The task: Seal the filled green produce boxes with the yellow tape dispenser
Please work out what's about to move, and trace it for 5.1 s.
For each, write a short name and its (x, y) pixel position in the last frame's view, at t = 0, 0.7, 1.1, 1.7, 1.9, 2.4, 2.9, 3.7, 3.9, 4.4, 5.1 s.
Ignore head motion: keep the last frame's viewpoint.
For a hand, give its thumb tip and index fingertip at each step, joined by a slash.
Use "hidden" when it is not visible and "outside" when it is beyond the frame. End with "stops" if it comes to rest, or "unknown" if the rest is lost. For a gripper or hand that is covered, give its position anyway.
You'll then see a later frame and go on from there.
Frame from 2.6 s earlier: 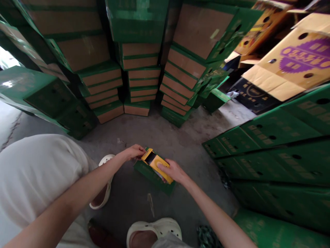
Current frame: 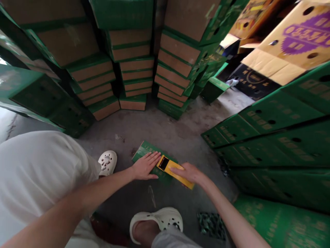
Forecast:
yellow tape dispenser: (175, 172) (211, 200) (185, 181) (184, 163) (177, 163) (168, 172) (168, 174) (179, 193) (178, 193) (177, 195) (175, 194)
green produce box: (152, 161) (152, 161) (152, 161) (154, 167) stops
left hand: (159, 180)/(163, 158) (160, 191)/(173, 170) (165, 189)/(174, 170) unknown
right hand: (172, 169)/(181, 178) (206, 195)/(210, 205) (177, 178)/(181, 178) (185, 161)/(183, 168) (178, 162)/(180, 169) (170, 171)/(170, 176) (169, 177)/(170, 182) (180, 194)/(180, 202) (180, 194)/(181, 201) (178, 196)/(180, 200) (176, 196)/(179, 200)

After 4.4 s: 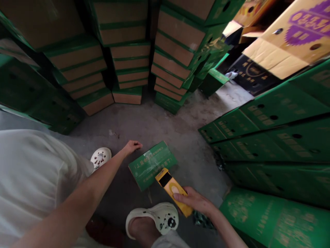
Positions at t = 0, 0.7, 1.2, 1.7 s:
yellow tape dispenser: (174, 192) (173, 191) (169, 188) (166, 185)
green produce box: (152, 165) (152, 165) (152, 166) (146, 157)
left hand: (143, 145)/(142, 146) (156, 155)/(156, 151) (154, 153)/(155, 151) (148, 143)/(147, 143)

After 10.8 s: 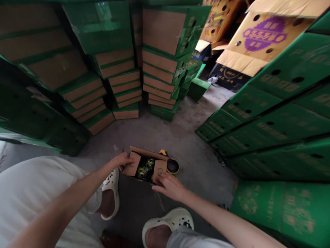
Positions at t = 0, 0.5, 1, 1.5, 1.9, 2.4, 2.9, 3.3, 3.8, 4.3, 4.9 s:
yellow tape dispenser: (170, 163) (170, 163) (170, 163) (170, 163) (170, 163) (170, 163) (170, 160) (170, 159) (175, 157) (150, 179) (152, 175)
green produce box: (146, 167) (146, 168) (144, 172) (146, 168) (146, 169) (147, 172) (159, 181) (159, 180) (159, 179) (156, 186) (157, 185)
left hand: (136, 161)/(133, 160) (137, 166)/(134, 155) (135, 168)/(129, 153) unknown
right hand: (154, 187)/(158, 183) (153, 172)/(155, 164) (151, 165)/(145, 157) (155, 179)/(145, 167) (156, 173)/(155, 158) (161, 170)/(163, 162) unknown

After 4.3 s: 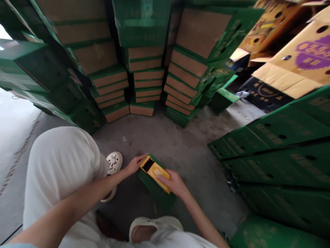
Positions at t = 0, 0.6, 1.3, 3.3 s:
yellow tape dispenser: (156, 174) (158, 173) (159, 171) (166, 180)
left hand: (148, 157)/(150, 154) (149, 161)/(149, 161) (147, 163)/(149, 164) (154, 159)/(156, 151)
right hand: (158, 175)/(161, 177) (160, 178)/(160, 177) (158, 168)/(159, 179) (164, 177)/(169, 191)

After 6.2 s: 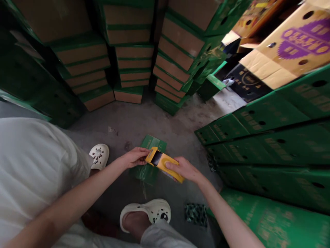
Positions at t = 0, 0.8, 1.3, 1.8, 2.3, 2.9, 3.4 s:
yellow tape dispenser: (165, 164) (171, 167) (173, 166) (172, 166) (181, 171) (147, 155) (168, 166)
green produce box: (148, 161) (148, 161) (148, 161) (148, 158) (147, 158) (130, 151) (131, 149)
right hand: (165, 164)/(169, 171) (170, 167)/(178, 173) (171, 166)/(178, 172) (173, 166)/(178, 172) (177, 171)/(183, 177) (146, 154)/(151, 161) (165, 167)/(170, 171)

